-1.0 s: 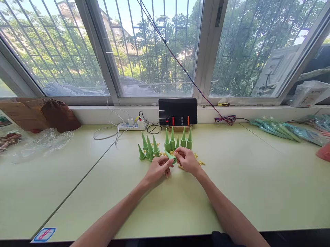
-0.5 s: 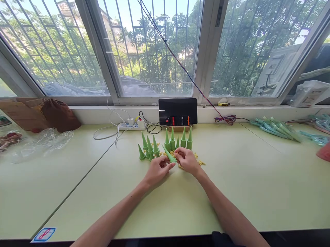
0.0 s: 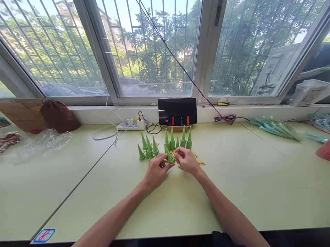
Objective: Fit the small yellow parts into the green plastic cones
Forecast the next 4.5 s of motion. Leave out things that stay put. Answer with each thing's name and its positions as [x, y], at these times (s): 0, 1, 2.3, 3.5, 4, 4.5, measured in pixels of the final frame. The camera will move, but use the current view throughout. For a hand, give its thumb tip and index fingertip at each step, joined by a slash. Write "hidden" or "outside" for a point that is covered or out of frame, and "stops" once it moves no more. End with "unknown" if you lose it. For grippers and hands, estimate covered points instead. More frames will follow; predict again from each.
left hand: [174, 164]/[171, 163] [166, 151]/[171, 167] [169, 154]/[174, 167] [175, 162]/[173, 171] stops

